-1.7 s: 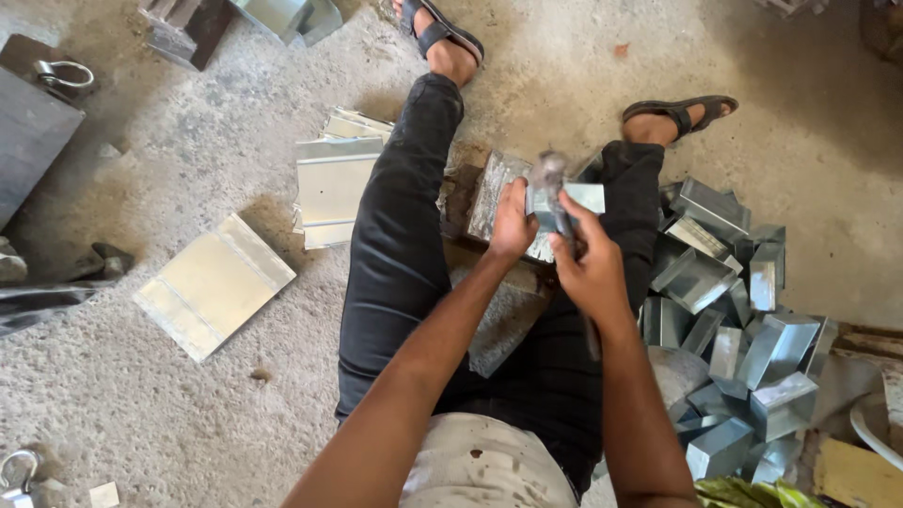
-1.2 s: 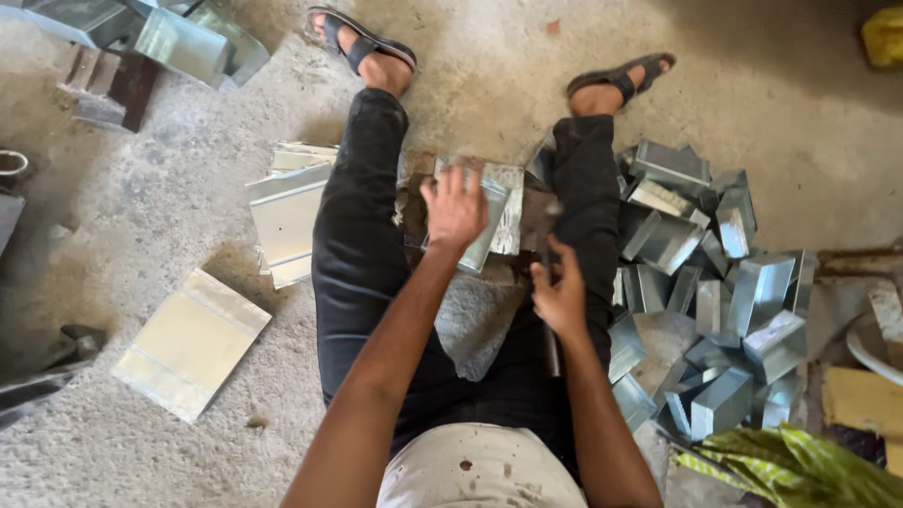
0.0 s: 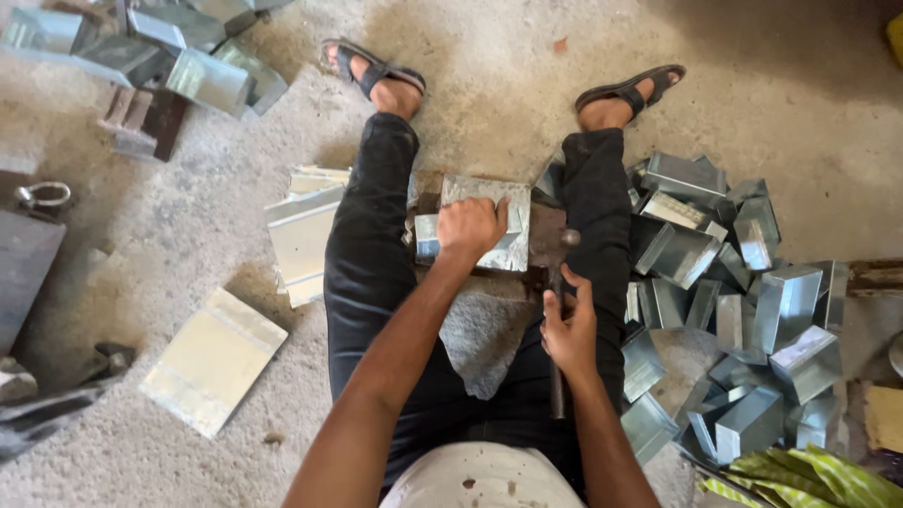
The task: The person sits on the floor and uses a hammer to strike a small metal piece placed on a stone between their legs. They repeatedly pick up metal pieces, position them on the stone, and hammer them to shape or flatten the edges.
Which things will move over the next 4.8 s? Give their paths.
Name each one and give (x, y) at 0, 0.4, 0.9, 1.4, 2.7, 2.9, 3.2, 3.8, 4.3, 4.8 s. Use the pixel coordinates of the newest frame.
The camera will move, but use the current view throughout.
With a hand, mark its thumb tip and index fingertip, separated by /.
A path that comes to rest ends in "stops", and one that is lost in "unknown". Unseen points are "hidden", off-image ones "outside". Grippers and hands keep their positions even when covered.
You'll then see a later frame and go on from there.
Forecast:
ball-peen hammer: (556, 296) (566, 296) (512, 262) (548, 287) (539, 297) (542, 299) (542, 302) (544, 297) (527, 288) (534, 293)
shallow sheet-metal box: (468, 233) (515, 206) (510, 205) (459, 212) (472, 267) (473, 267) (470, 270) (468, 271) (461, 261) (473, 262)
left hand: (508, 198)/(484, 215) (467, 196)/(473, 222) (466, 199)/(473, 224) (492, 211)/(481, 219) (454, 260)/(436, 223) (456, 259)/(438, 226) (451, 261)/(437, 233) (451, 263)/(434, 235) (441, 255)/(428, 223) (450, 261)/(442, 222)
right hand: (545, 290)/(560, 266) (560, 324)/(585, 290) (508, 288)/(517, 252) (534, 289)/(548, 257) (528, 293)/(543, 266) (530, 292)/(548, 266) (532, 294)/(551, 269) (531, 285)/(555, 260) (518, 287)/(539, 260) (525, 295)/(549, 261)

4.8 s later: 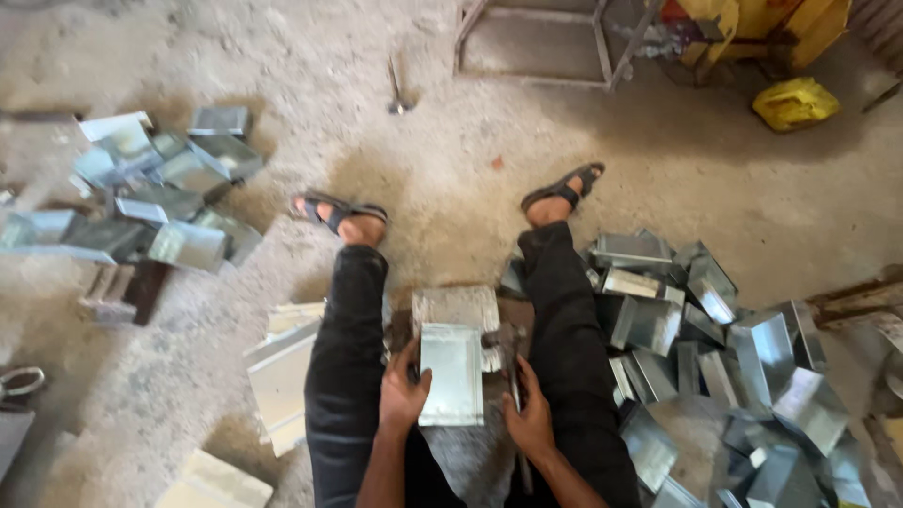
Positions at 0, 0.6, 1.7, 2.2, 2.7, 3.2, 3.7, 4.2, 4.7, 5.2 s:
ball-peen hammer: (515, 395) (519, 376) (516, 386) (517, 370) (504, 372) (505, 366) (506, 368) (510, 366) (539, 400) (523, 380)
shallow sheet-metal box: (451, 374) (453, 382) (444, 354) (429, 350) (389, 332) (396, 325) (390, 331) (369, 310) (339, 273) (309, 235)
left hand: (430, 377)/(417, 341) (427, 379)/(416, 338) (416, 354)/(406, 338) (397, 359)/(372, 346) (369, 359)/(350, 356) (374, 354)/(350, 347) (374, 357)/(350, 352) (354, 342)/(332, 344) (371, 336)/(363, 318) (463, 418)/(468, 407)
right hand: (507, 399)/(522, 360) (512, 381)/(515, 344) (506, 388)/(510, 359) (522, 370)/(518, 355) (520, 385)/(520, 374) (516, 383)/(519, 370) (515, 383)/(518, 368) (521, 383)/(525, 368) (567, 406)/(571, 391) (642, 465)/(645, 463)

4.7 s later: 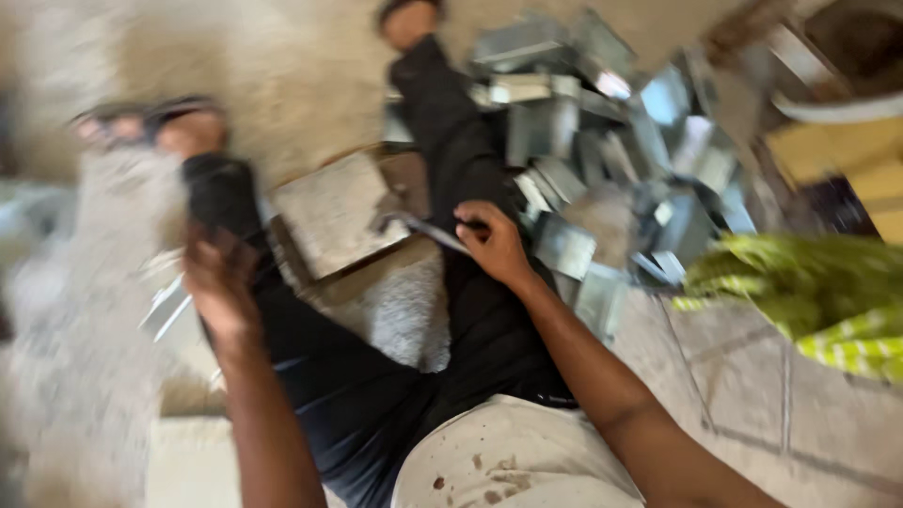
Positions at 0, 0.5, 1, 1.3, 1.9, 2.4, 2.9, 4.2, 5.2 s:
ball-peen hammer: (435, 234) (411, 222) (411, 222) (411, 222) (426, 228) (406, 211) (437, 238) (397, 190) (290, 250)
shallow sheet-metal box: (149, 167) (61, 132) outside outside outside outside outside outside hidden
shallow sheet-metal box: (564, 247) (564, 247) (519, 186) (346, 252) (321, 229) (343, 231) (327, 231) (301, 218) (323, 165)
left hand: (210, 249)/(194, 227) (364, 285)/(366, 271) (338, 285)/(355, 274) (289, 273)/(306, 247) (282, 219)/(276, 184) (333, 210)/(356, 180) (322, 198)/(341, 170) (302, 190)/(299, 186) (313, 205)/(290, 189)
right hand: (464, 227)/(465, 211) (548, 239)/(551, 234) (509, 193)/(518, 182) (408, 282)/(394, 255) (405, 223)/(405, 220) (386, 225)/(387, 178) (418, 233)/(416, 202) (376, 189)/(369, 146) (271, 264)/(236, 233)

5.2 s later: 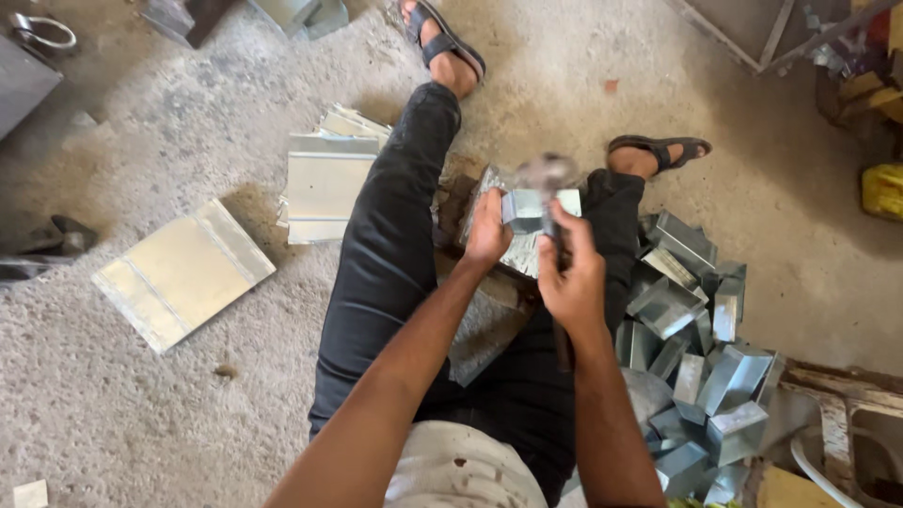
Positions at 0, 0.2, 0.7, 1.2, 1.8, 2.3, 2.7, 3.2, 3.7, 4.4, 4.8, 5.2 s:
ball-peen hammer: (555, 240) (549, 239) (550, 242) (609, 256) (590, 252) (547, 307) (567, 316) (556, 269) (555, 262) (528, 307) (583, 274) (561, 293)
shallow sheet-metal box: (540, 210) (540, 208) (540, 204) (513, 218) (493, 195) (488, 193) (535, 185) (537, 208) (537, 206) (479, 244) (489, 248) (488, 253)
left hand: (500, 222)/(505, 201) (500, 220)/(503, 197) (503, 223)/(502, 197) (485, 208)/(483, 178) (503, 229)/(517, 217) (512, 224)/(516, 212) (497, 181)/(498, 194) (494, 206)/(503, 201) (497, 203)/(498, 195) (461, 227)/(460, 186) (462, 236)/(470, 197) (462, 238)/(466, 201)
right hand: (539, 235)/(550, 202) (535, 237)/(541, 202) (542, 247)/(552, 211) (596, 250)/(627, 227) (578, 253)/(603, 233) (536, 299)/(562, 282) (556, 312)/(584, 288) (559, 281)/(576, 251) (546, 276)/(562, 241) (516, 307)/(541, 281) (568, 290)/(593, 267) (551, 293)/(572, 270)

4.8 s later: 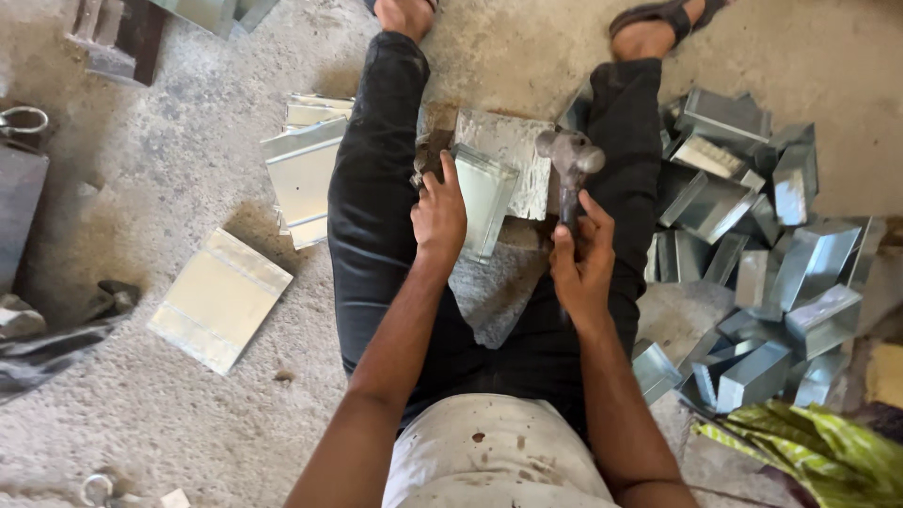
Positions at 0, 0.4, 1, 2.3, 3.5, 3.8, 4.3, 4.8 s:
ball-peen hammer: (569, 212) (559, 232) (543, 236) (556, 239) (640, 208) (602, 186) (580, 234) (509, 189)
shallow sheet-metal box: (477, 202) (478, 207) (474, 200) (477, 192) (476, 174) (474, 173) (497, 157) (511, 141)
left hand: (445, 197)/(439, 155) (447, 199)/(438, 159) (445, 201)/(439, 175) (488, 163)/(508, 146) (502, 156)/(500, 153) (501, 155)/(498, 154) (478, 164)/(483, 138) (480, 167)/(472, 137)
right hand: (558, 233)/(582, 198) (550, 234)/(569, 201) (528, 244)/(552, 211) (541, 235)/(559, 207) (619, 218)/(645, 184) (598, 192)/(608, 161) (575, 243)/(590, 205) (506, 201)/(506, 166)

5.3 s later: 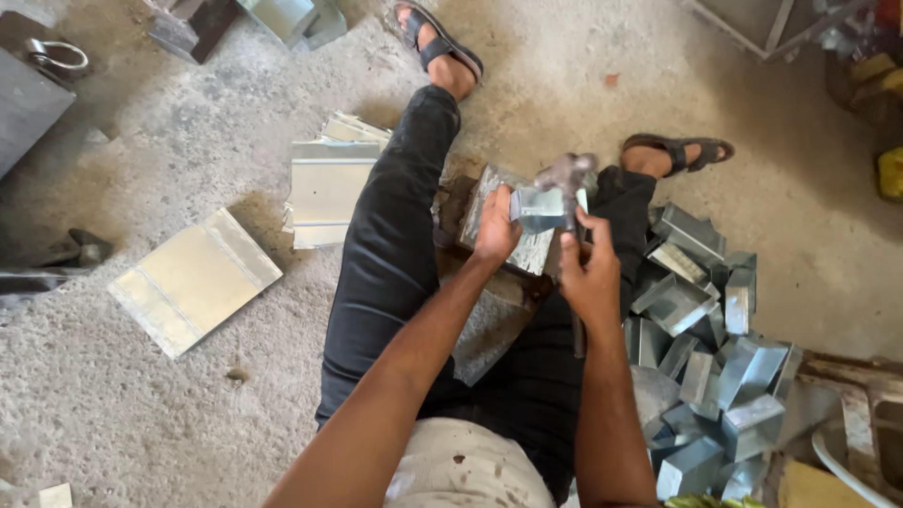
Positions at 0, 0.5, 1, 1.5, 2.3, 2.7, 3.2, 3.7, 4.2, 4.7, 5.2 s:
ball-peen hammer: (571, 237) (762, 266) (632, 262) (583, 292) (571, 298) (570, 299) (578, 306) (592, 293) stops
shallow sheet-metal box: (547, 207) (523, 217) (517, 211) (505, 224) (503, 188) (506, 196) outside (413, 11) (445, 28) stops
shallow sheet-metal box: (627, 451) (627, 451) (627, 451) (627, 451) (627, 451) (627, 451) (627, 451) (627, 451) (635, 419) (669, 278) (508, 186)
left hand: (514, 216)/(513, 192) (491, 219)/(498, 193) (485, 215)/(493, 191) (496, 203)/(494, 170) (492, 191)/(498, 189) (506, 196)/(503, 196) (366, 2)/outside (508, 261)/(511, 249) (482, 263)/(486, 257) (494, 278)/(497, 273) (465, 265)/(457, 247)
right hand: (566, 236)/(577, 213) (724, 292)/(765, 277) (605, 270)/(615, 253) (551, 297)/(565, 279) (547, 301)/(558, 287) (541, 305)/(557, 289) (537, 308)/(554, 290) (646, 357)/(645, 357) (603, 402)/(605, 406) (628, 317)/(631, 301) (626, 385)/(651, 370)

